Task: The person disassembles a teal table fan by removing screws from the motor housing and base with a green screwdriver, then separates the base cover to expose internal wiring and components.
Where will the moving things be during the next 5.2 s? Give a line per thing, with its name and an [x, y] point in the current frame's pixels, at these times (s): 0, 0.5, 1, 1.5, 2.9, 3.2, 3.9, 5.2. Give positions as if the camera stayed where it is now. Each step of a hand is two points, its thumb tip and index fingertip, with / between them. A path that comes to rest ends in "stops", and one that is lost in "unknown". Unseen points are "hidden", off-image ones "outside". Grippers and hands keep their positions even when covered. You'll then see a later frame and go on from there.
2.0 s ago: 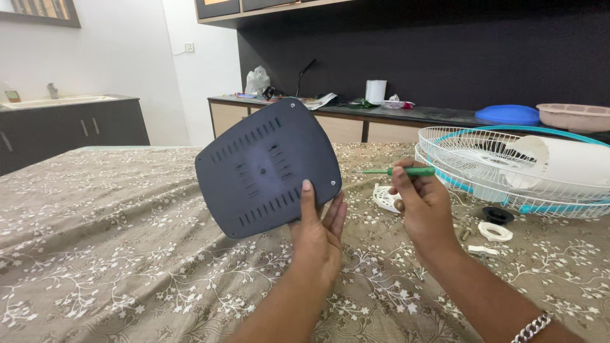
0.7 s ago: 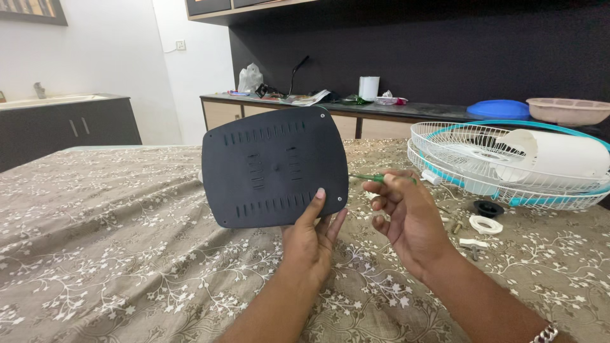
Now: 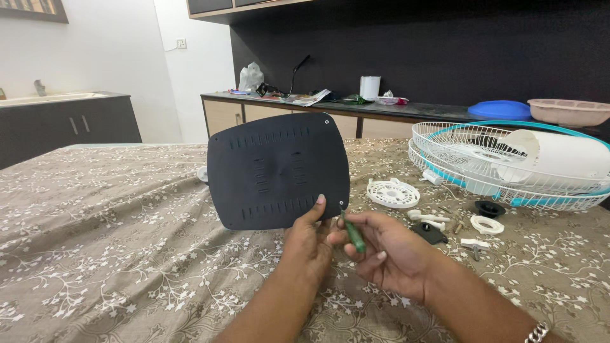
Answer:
black vented base cover: [278, 171] [280, 173] [288, 178] [287, 182] [286, 179] [284, 179] [262, 181] [273, 173]
green screwdriver: [353, 233] [361, 229] [365, 222] hidden hidden [354, 208] [358, 234] [358, 236]
left hand: [320, 199]/[318, 198] [323, 200]/[324, 205] [323, 202]/[331, 207] [324, 200]/[331, 204] [323, 198]/[331, 202] [321, 198]/[329, 202] [323, 200]/[319, 200] [326, 205]/[328, 211]
right hand: [352, 216]/[342, 227] [357, 215]/[351, 224] [368, 220]/[362, 223] [358, 219]/[362, 230] [361, 210]/[375, 218] [355, 214]/[357, 207] [355, 207]/[342, 212] [347, 216]/[338, 231]

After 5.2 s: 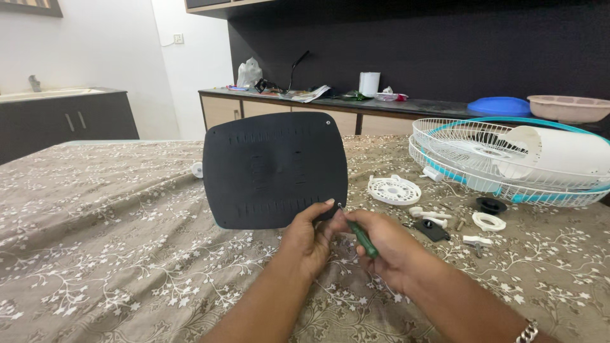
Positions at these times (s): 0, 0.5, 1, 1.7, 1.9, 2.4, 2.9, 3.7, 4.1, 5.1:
green screwdriver: [360, 234] hidden hidden hidden hidden [362, 199] [345, 201] stops
left hand: [328, 203]/[330, 209] [334, 207]/[333, 207] [336, 207]/[333, 206] [334, 207]/[332, 206] [334, 207]/[331, 204] [329, 198]/[326, 199] [328, 196]/[326, 199] [295, 188]/[320, 199] stops
right hand: [350, 215]/[340, 229] [361, 220]/[363, 214] [362, 211]/[369, 216] [356, 213]/[367, 215] [355, 212]/[358, 210] [344, 204]/[363, 222] [343, 208]/[353, 218] [343, 214]/[350, 203] [340, 214]/[360, 217] [339, 213]/[349, 207]

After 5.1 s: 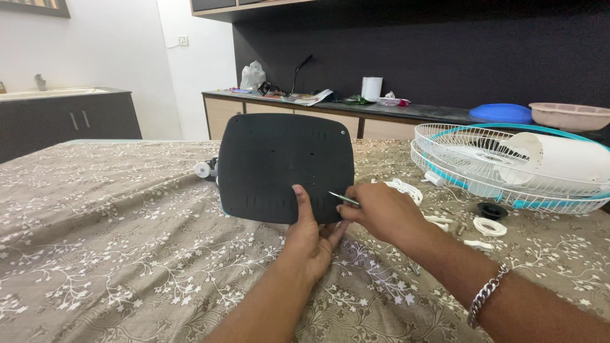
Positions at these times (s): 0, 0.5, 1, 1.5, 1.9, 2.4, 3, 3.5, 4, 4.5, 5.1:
black vented base cover: [286, 169] [287, 168] [287, 167] [288, 168] [288, 168] [286, 168] [285, 168] [277, 175] [276, 181] [296, 209] [301, 208]
green screwdriver: [347, 199] [348, 200] [347, 200] [354, 200] [356, 197] [425, 236] [428, 213] [396, 207] [364, 202] [378, 217] [394, 194]
left hand: [296, 189]/[323, 202] [297, 189]/[321, 199] [298, 187]/[323, 201] [298, 188]/[326, 199] [299, 187]/[325, 201] [300, 187]/[319, 200] [298, 187]/[319, 209] [321, 193]/[325, 208] [371, 213]/[357, 236] [342, 171]/[358, 129] [350, 178]/[356, 154]
right hand: [342, 212]/[351, 207] [345, 218]/[346, 208] [345, 222]/[344, 210] [341, 215]/[354, 209] [351, 217]/[352, 206] [415, 255]/[414, 250] [410, 210]/[414, 226] [340, 193]/[342, 189] [350, 212]/[349, 189] [364, 231]/[372, 215] [389, 171]/[368, 183]

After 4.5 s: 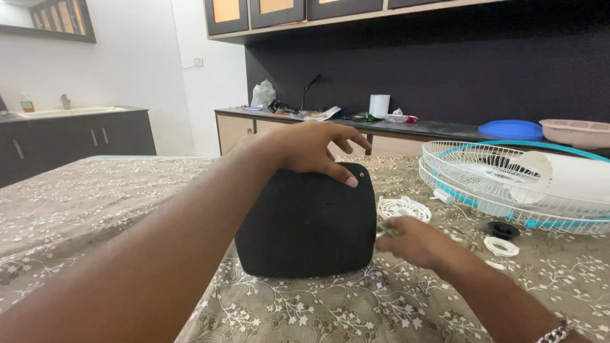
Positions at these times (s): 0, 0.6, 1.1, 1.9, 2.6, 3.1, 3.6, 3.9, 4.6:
green screwdriver: [387, 231] [402, 208] [383, 199] [377, 193] [375, 193] [381, 177] [375, 178] [370, 178] [384, 172]
left hand: [351, 186]/[367, 145] [359, 192]/[365, 168] [354, 182]/[366, 163] [354, 175]/[360, 162] [357, 175]/[357, 165] [358, 175]/[356, 164] [360, 177]/[360, 163] [358, 175]/[358, 166] [361, 182]/[363, 163]
right hand: [373, 245]/[382, 228] [398, 185]/[377, 197] [375, 180]/[358, 183] [372, 179]/[360, 180] [370, 187]/[380, 162] [378, 187]/[381, 168] [374, 191]/[368, 169] [366, 192]/[367, 177] [384, 180]/[387, 160]

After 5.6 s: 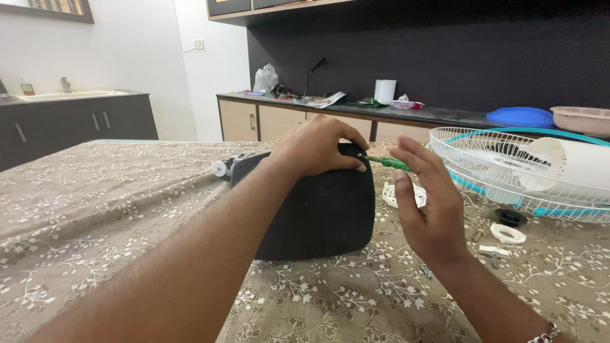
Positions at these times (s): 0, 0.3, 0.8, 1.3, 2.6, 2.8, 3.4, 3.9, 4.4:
green screwdriver: [389, 163] [389, 163] [380, 171] [384, 168] [387, 161] [383, 163] [413, 158] [430, 215] [427, 220]
small silver screw: [359, 155] [359, 156] [359, 156] [359, 157] [363, 157] [363, 157] [375, 164] [384, 169] hidden
left hand: [362, 172]/[364, 147] [362, 171]/[364, 151] [361, 163]/[362, 152] [359, 168]/[362, 151] [361, 165]/[358, 153] [361, 166]/[370, 151] [367, 170]/[370, 160] [386, 173]/[383, 163] [407, 245]/[415, 191]
right hand: [399, 177]/[395, 155] [393, 176]/[399, 155] [381, 185]/[385, 165] [384, 177]/[386, 160] [388, 172]/[391, 153] [380, 177]/[383, 156] [409, 163]/[416, 151] [412, 170]/[402, 181] [408, 221]/[411, 244]

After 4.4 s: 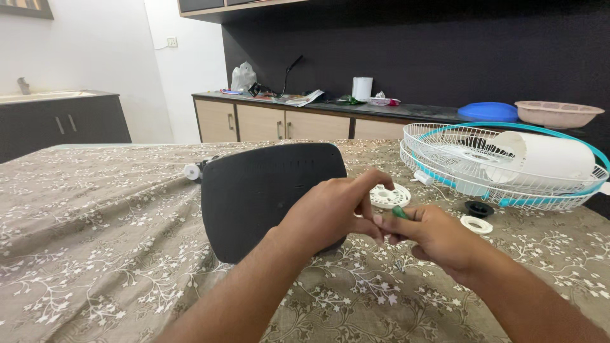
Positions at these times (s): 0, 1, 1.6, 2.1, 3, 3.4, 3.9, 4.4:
black vented base cover: [272, 198] [283, 194] [279, 182] [279, 186] [279, 184] [305, 202] [305, 267] [314, 289]
green screwdriver: [399, 213] [427, 235] [362, 201] [351, 210] [351, 210] [395, 198] [430, 247] hidden
teal table fan body: [197, 171] [202, 172] [199, 173] [199, 178] [276, 183] stops
left hand: [379, 239]/[386, 186] [259, 225]/[208, 177] [249, 202]/[210, 198] [236, 194]/[214, 215] [241, 208]/[214, 201] [252, 229]/[251, 212] [233, 243]/[260, 233] [236, 247]/[258, 231]
right hand: [382, 215]/[385, 237] [402, 248]/[409, 248] [335, 207]/[345, 212] [326, 213]/[337, 218] [326, 222]/[337, 216] [392, 210]/[380, 194] [430, 251]/[434, 237] [388, 260]/[400, 258]

